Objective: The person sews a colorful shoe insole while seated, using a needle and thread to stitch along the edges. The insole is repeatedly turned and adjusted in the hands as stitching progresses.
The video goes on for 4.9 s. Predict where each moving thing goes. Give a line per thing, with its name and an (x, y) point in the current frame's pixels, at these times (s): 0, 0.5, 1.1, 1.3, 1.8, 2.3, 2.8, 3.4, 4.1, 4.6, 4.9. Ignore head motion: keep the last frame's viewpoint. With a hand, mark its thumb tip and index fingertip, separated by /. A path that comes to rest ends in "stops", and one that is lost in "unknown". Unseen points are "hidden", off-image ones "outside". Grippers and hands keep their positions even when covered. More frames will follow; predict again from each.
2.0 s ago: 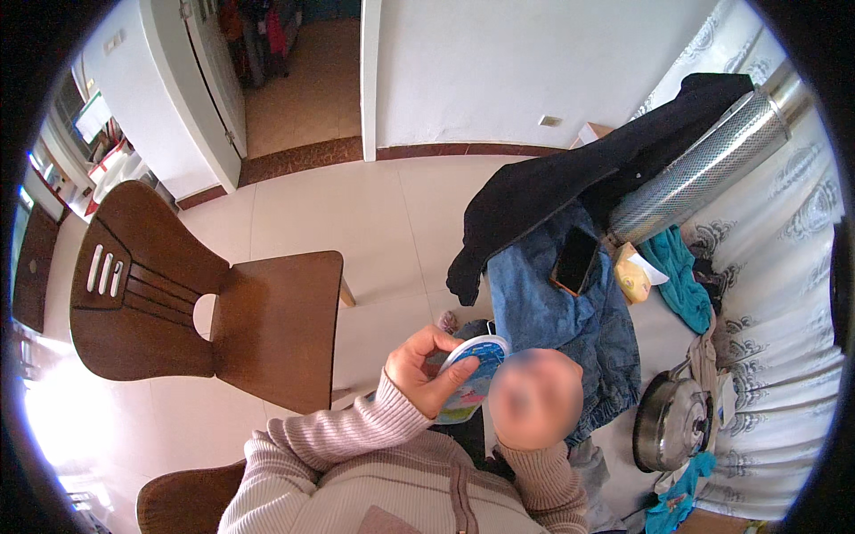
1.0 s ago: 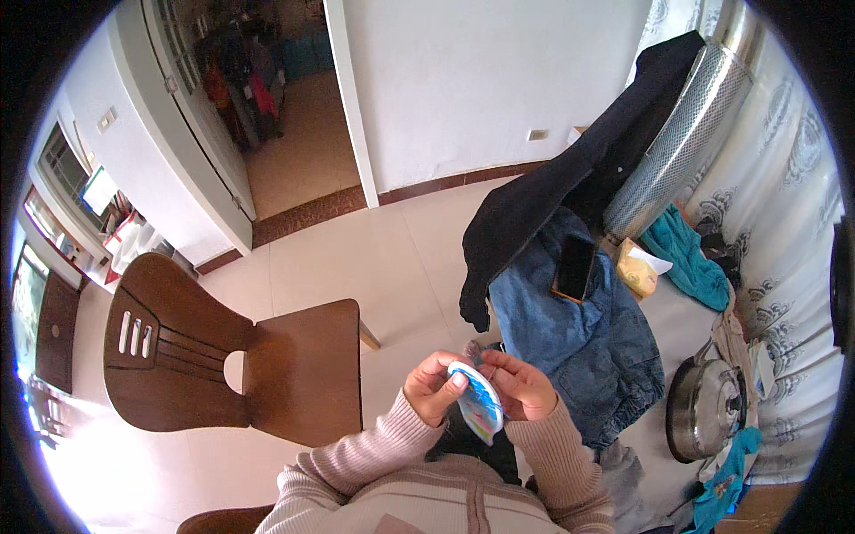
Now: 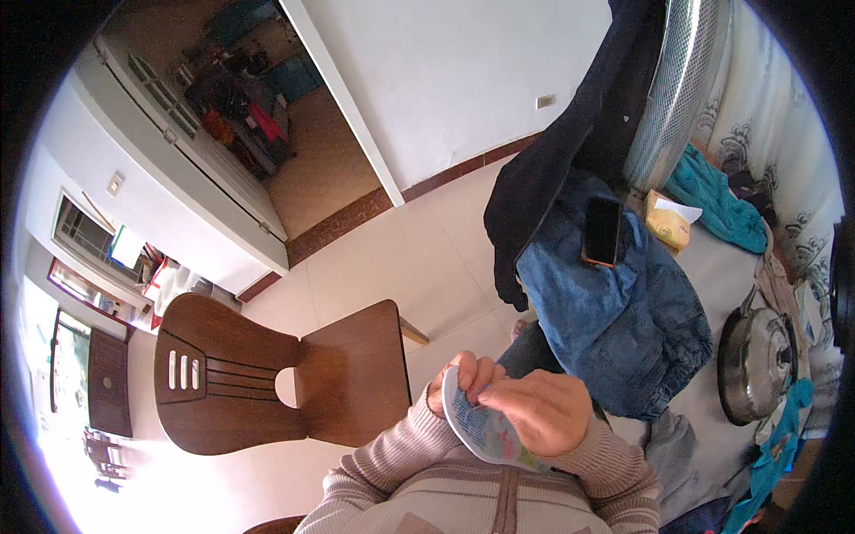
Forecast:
colorful embroidered shoe insole: (489, 430) (482, 428) (488, 432) (498, 421) (518, 411) (508, 408) (504, 404) (498, 401) (501, 397) (488, 382) (494, 391)
sewing needle with blue thread: hidden hidden (488, 395) hidden hidden hidden (550, 397) (507, 372) (513, 369) (508, 367) (520, 374)
left hand: (455, 380)/(456, 388) (446, 385)/(457, 390) (460, 379)/(472, 387) (482, 369)/(490, 379) (508, 379)/(503, 370) (508, 381)/(505, 356) (495, 373)/(497, 370) (493, 373)/(493, 368) (501, 379)/(491, 370) (495, 375)/(481, 369) (493, 377)/(486, 374)
right hand: (502, 407)/(492, 389) (498, 418)/(486, 396) (500, 414)/(487, 403) (516, 406)/(502, 396) (542, 376)/(544, 367) (530, 377)/(510, 369) (539, 393)/(530, 404) (518, 382)/(512, 366) (524, 380)/(515, 366) (515, 375)/(516, 364) (524, 367)/(524, 363)

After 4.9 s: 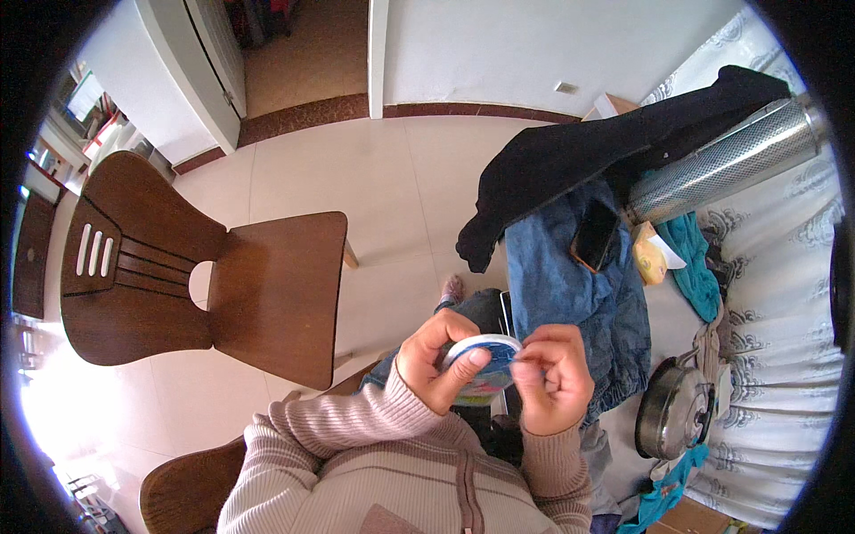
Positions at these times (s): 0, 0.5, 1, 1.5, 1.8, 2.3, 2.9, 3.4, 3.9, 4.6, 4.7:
colorful embroidered shoe insole: (484, 371) (489, 398) (491, 403) (488, 399) (474, 409) (455, 416) (459, 417) (461, 416) (485, 412) (476, 403) (473, 403)
sewing needle with blue thread: (516, 359) (541, 348) (565, 337) (588, 325) (506, 374) hidden hidden hidden hidden hidden hidden
left hand: (489, 356)/(477, 348) (488, 352)/(483, 351) (482, 354)/(482, 355) (474, 341)/(481, 352) (445, 320)/(459, 360) (418, 332)/(436, 378) (427, 333)/(445, 380) (435, 340)/(451, 382) (502, 354)/(485, 364) (479, 360)/(475, 356) (474, 360)/(471, 357)
right hand: (523, 354)/(524, 349) (529, 338)/(515, 336) (582, 329)/(570, 319) (578, 338)/(569, 327) (513, 379)/(519, 370) (474, 405)/(473, 392) (477, 409)/(473, 393) (481, 408)/(477, 392) (503, 385)/(512, 377) (499, 369)/(499, 362) (500, 369)/(497, 363)

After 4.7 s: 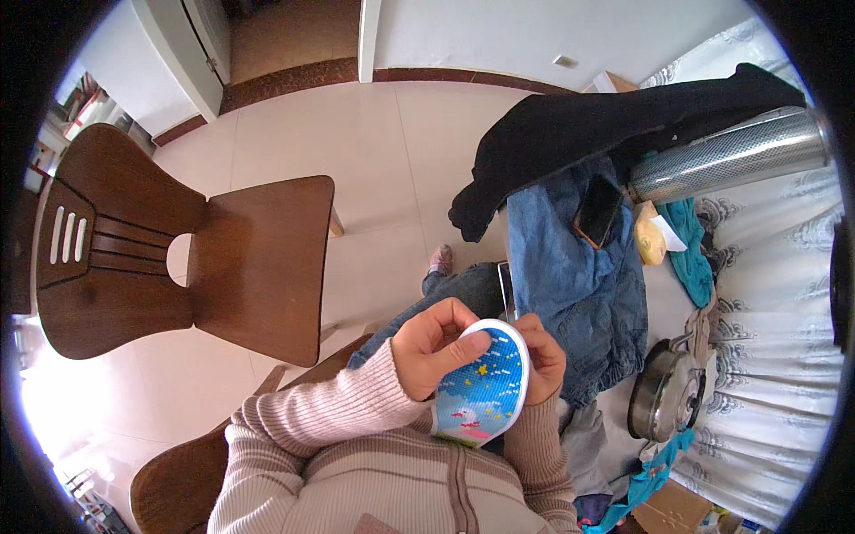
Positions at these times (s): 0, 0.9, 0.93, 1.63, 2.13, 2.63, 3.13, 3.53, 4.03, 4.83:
colorful embroidered shoe insole: (481, 388) (486, 394) (486, 395) (489, 407) (491, 409) (488, 407) (423, 419) (418, 424) (421, 423) (440, 421)
left hand: (483, 341)/(477, 337) (489, 341)/(495, 344) (489, 342)/(497, 345) (494, 356)/(506, 366) (494, 358)/(508, 367) (490, 346)/(504, 372) (388, 339)/(423, 393) (382, 338)/(424, 402) (381, 340)/(425, 401) (399, 349)/(440, 387)
right hand: (506, 350)/(502, 343) (515, 352)/(509, 346) (515, 353)/(509, 347) (522, 366)/(513, 357) (524, 368)/(515, 358) (518, 380)/(516, 369) (449, 431)/(458, 429) (451, 436)/(468, 435) (454, 437)/(468, 428) (465, 423)/(477, 416)

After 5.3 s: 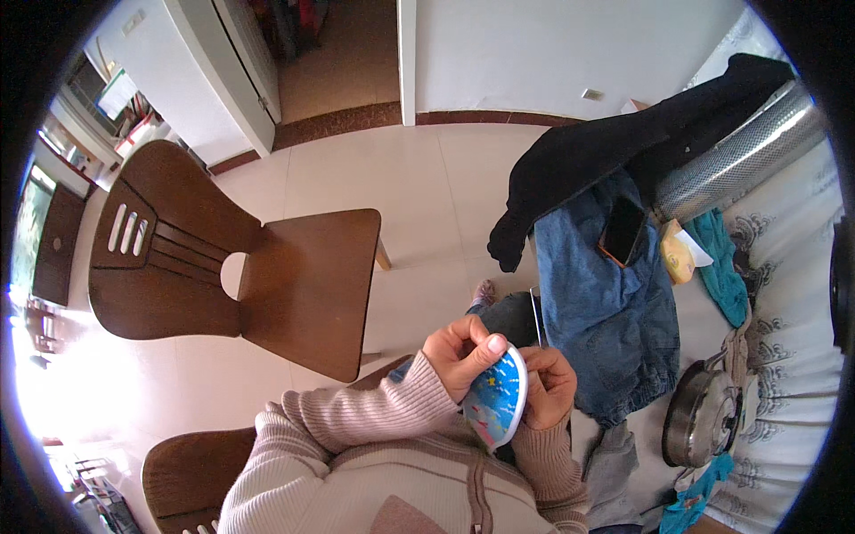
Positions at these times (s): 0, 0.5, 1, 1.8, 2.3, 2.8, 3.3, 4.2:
colorful embroidered shoe insole: (494, 400) (485, 395) (453, 403) (460, 402) (474, 401) (492, 398) (474, 379) (512, 289)
sewing needle with blue thread: (467, 401) (465, 400) (464, 398) (467, 400) (480, 393) (486, 383) (492, 373) (482, 376)
left hand: (499, 338)/(489, 355) (480, 326)/(490, 351) (444, 327)/(465, 371) (445, 331)/(466, 367) (467, 333)/(477, 357) (494, 333)/(478, 353) (477, 341)/(467, 337) (463, 361)/(457, 335)
right hand: (522, 372)/(519, 368) (507, 376)/(512, 370) (471, 403)/(482, 396) (477, 407)/(486, 398) (486, 397)/(496, 389) (522, 367)/(515, 363) (500, 371)/(502, 367) (495, 386)/(491, 374)

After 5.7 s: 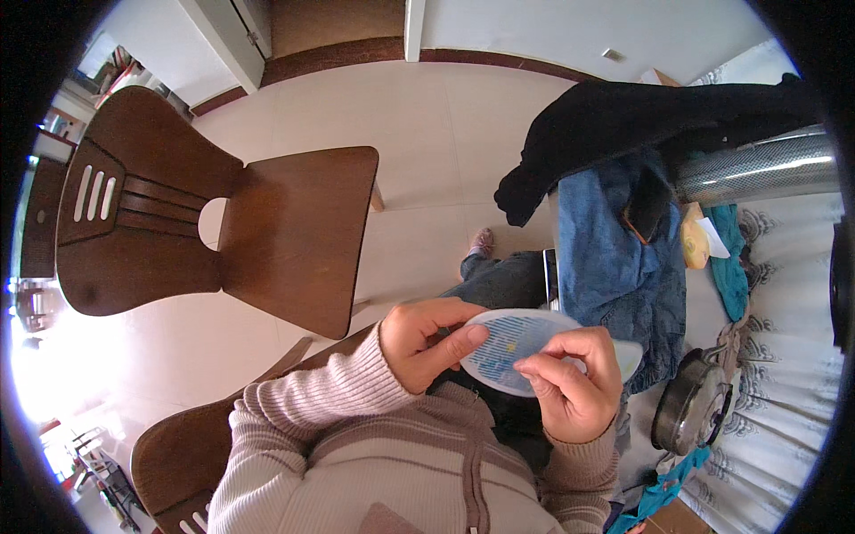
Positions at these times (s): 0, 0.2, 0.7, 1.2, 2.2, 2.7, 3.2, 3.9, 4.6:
colorful embroidered shoe insole: (540, 350) (507, 365) (501, 372) (500, 374) (500, 378) (498, 378) (498, 374) (519, 364) (520, 358)
sewing needle with blue thread: (521, 372) hidden hidden hidden (498, 375) (498, 377) hidden hidden hidden
left hand: (485, 333)/(492, 322) (481, 329)/(485, 321) (486, 334)/(490, 330) (488, 335)/(494, 334) (488, 335)/(494, 335) (489, 339)/(493, 340) (489, 349)/(499, 344) (494, 379)/(514, 346) (486, 378)/(498, 356)
right hand: (526, 373)/(526, 360) (520, 373)/(517, 360) (508, 373)/(506, 363) (508, 378)/(505, 366) (503, 372)/(507, 365) (499, 370)/(504, 366) (502, 376)/(507, 373) (520, 374)/(528, 367) (512, 383)/(524, 376)

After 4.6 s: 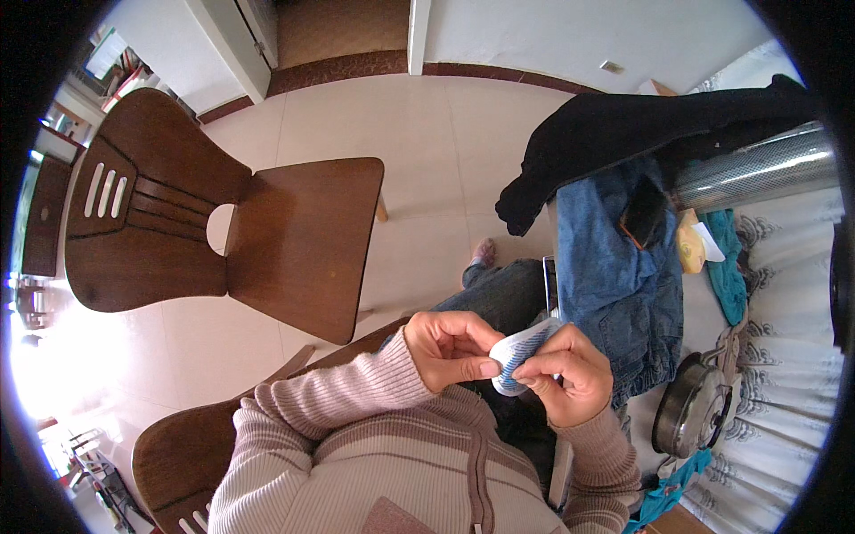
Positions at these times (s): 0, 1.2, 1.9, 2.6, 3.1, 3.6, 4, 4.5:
colorful embroidered shoe insole: (524, 352) (546, 339) (567, 344) (564, 328) (567, 326) (557, 326) (548, 326) (542, 327)
sewing needle with blue thread: hidden (500, 370) (505, 376) (510, 381) (546, 387) hidden hidden hidden
left hand: (491, 372)/(502, 351) (496, 355)/(495, 342) (504, 353)/(495, 342) (501, 344)/(488, 334) stops
right hand: (516, 378)/(527, 371) (521, 362)/(531, 349) (506, 397)/(503, 382) (502, 424)/(507, 410) (531, 422)/(536, 406) (551, 380)/(540, 363) stops

